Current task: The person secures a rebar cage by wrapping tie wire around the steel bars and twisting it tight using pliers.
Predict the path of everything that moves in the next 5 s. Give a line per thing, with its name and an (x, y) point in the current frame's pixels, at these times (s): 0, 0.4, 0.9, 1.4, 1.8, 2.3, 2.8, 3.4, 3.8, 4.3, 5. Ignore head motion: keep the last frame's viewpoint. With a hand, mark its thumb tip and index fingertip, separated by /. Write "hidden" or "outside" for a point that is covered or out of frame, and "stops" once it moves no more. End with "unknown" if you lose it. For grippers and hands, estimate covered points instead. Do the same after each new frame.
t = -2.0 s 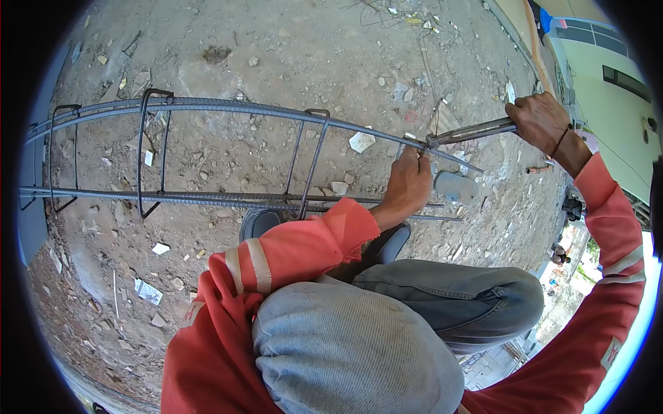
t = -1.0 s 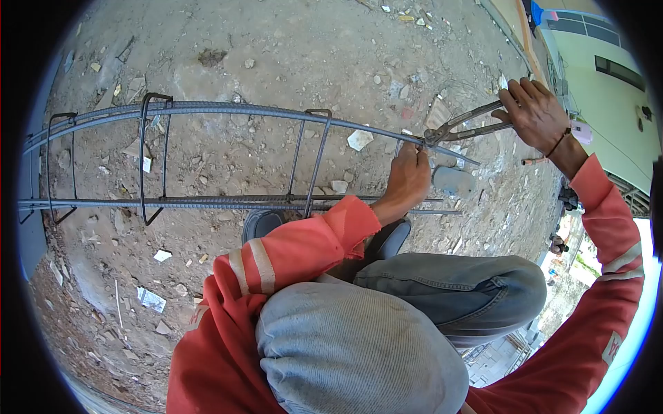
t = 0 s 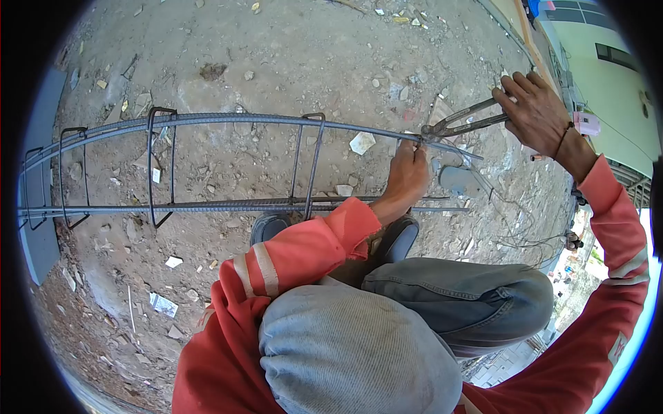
long steel pliers: (468, 119) (494, 141) (538, 116) (591, 127) hidden hidden hidden hidden hidden hidden hidden
left hand: (417, 148)/(417, 147) (425, 177)/(412, 167) (545, 117)/(542, 113) unknown
right hand: (509, 113)/(504, 94) (523, 182)/(537, 166) (557, 210)/(536, 185) (623, 135)/(598, 101) unknown

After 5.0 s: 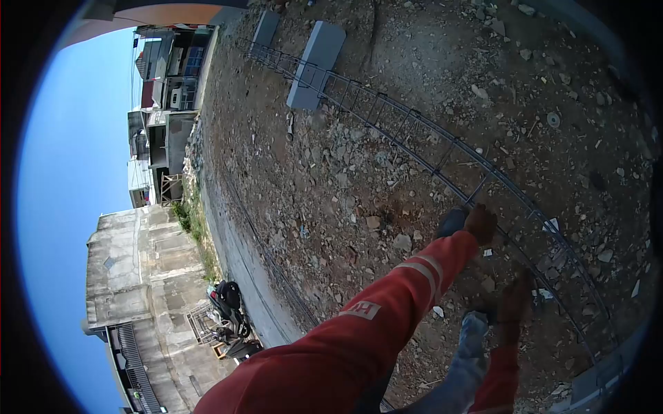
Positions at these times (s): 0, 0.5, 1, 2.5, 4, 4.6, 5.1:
thin tie wire: hidden hidden (475, 206) (461, 207) (464, 214) (472, 203) (492, 217)
left hand: (490, 233)/(489, 221) (480, 212)/(485, 199) (443, 175)/(446, 164) (465, 205)/(464, 195) (467, 206)/(465, 201) stops
right hand: (515, 276)/(519, 263) (492, 240)/(497, 226) (484, 225)/(494, 227) (455, 204)/(447, 211) (462, 217)/(459, 221) (475, 203)/(479, 203) (541, 219)/(535, 222)

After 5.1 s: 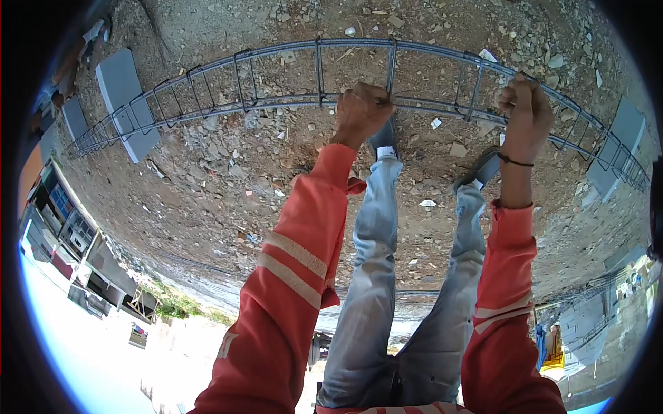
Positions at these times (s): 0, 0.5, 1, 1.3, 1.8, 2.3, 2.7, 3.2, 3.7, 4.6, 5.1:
thin tie wire: (440, 100) (404, 109) (398, 109) (396, 104) (399, 111) (418, 121) (396, 116) (423, 116) (400, 104) (384, 124) (387, 130)
right hand: (519, 77)/(507, 81) (408, 128)/(420, 103) (414, 119)/(418, 108) (400, 115)/(404, 98) (407, 144)/(412, 130) (462, 136)/(457, 133) (409, 125)/(402, 123) (475, 129)/(464, 130) (418, 103)/(419, 93) (385, 143)/(393, 147) (396, 159)/(404, 161)

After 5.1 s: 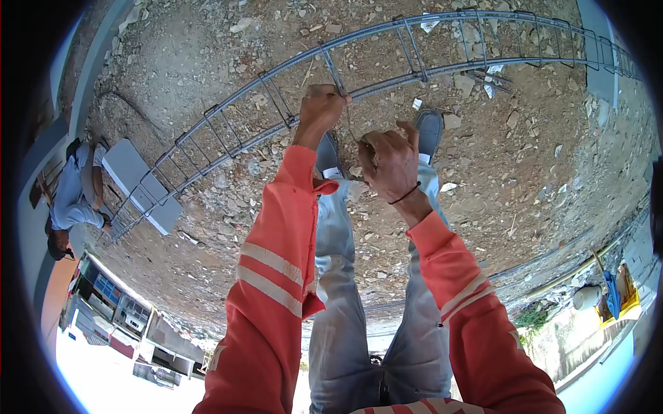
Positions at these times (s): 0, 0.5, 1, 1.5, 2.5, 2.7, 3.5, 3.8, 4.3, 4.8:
thin tie wire: (349, 124) (391, 117) (384, 80) (355, 89) (348, 139) (350, 142) (356, 141) (353, 147) (349, 108) (346, 109)
left hand: (347, 98)/(344, 101) (347, 98)/(344, 100) (348, 96)/(345, 100) (339, 100)/(344, 100) (347, 99)/(342, 101) (348, 99)/(343, 101) (348, 100)/(341, 101) (346, 99)/(342, 101) (349, 98)/(341, 100) (331, 113)/(336, 103)
right hand: (361, 145)/(370, 145) (453, 136)/(448, 131) (426, 54)/(426, 51) (366, 60)/(370, 47) (362, 183)/(364, 174) (365, 181)/(365, 193) (381, 198)/(384, 192) (364, 217)/(366, 231) (353, 114)/(350, 108) (347, 111)/(346, 113)

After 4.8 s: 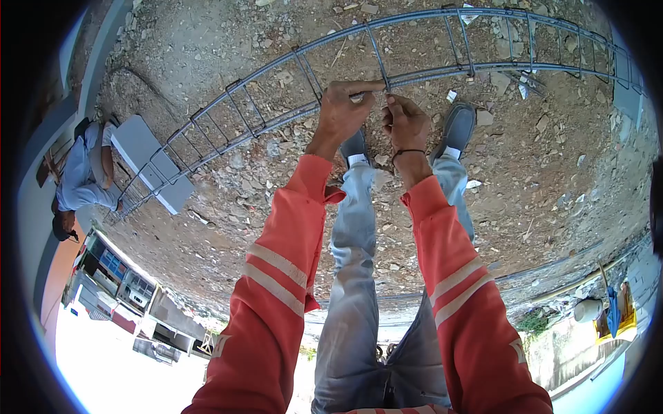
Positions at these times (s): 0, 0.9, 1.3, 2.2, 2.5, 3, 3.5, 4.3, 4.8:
long steel pliers: (525, 83) (525, 83) (525, 83) (525, 83) (509, 69) (470, 133) (390, 110) (402, 113) (418, 125)
left hand: (372, 95)/(378, 86) (392, 92)/(382, 91) (393, 92)/(381, 87) (384, 69)/(372, 83) (388, 70)/(383, 87) (383, 94)/(385, 79) (390, 70)/(379, 84) (389, 80)/(383, 78) (391, 76)/(377, 81)
right hand: (388, 96)/(385, 98) (388, 102)/(392, 104) (396, 96)/(390, 103) (525, 83)/(521, 67) (515, 82)/(513, 71) (460, 151)/(454, 136) (420, 135)/(425, 102) (401, 122)/(401, 113) (408, 140)/(412, 134)

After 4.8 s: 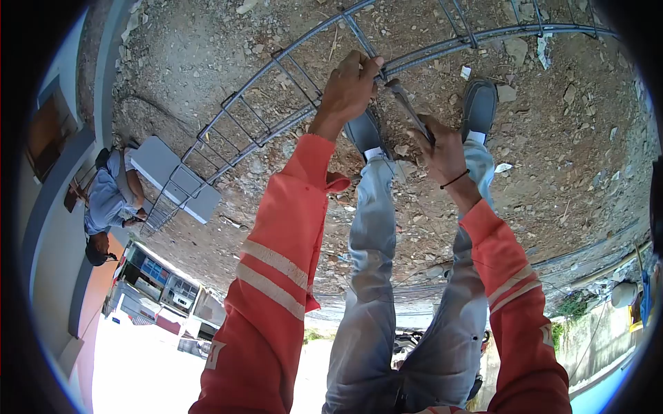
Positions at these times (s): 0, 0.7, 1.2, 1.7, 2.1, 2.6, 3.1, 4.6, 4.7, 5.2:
long steel pliers: (414, 118) (396, 145) (401, 137) (397, 122) (392, 123) (396, 113) (392, 127) (455, 216) (450, 230) (522, 332)
thin tie wire: (385, 80) (378, 74) (377, 76) (381, 66) (382, 66) (385, 63) (384, 74) (467, 30) stops
left hand: (381, 62)/(369, 71) (376, 63)/(374, 65) (378, 74)/(362, 84) (399, 74)/(404, 83) (401, 77)/(398, 91) (410, 79)/(414, 86) (417, 91)/(430, 90) (424, 154)/(436, 157) (407, 149)/(421, 154) (340, 148)/(362, 175)
right hand: (414, 132)/(419, 124) (391, 169)/(378, 161) (402, 173)/(405, 160) (448, 147)/(446, 118) (453, 133)/(447, 117) (424, 120)/(421, 115) (411, 150)/(405, 151) (436, 254)/(422, 240) (438, 265)/(417, 236) (485, 349)/(491, 305)

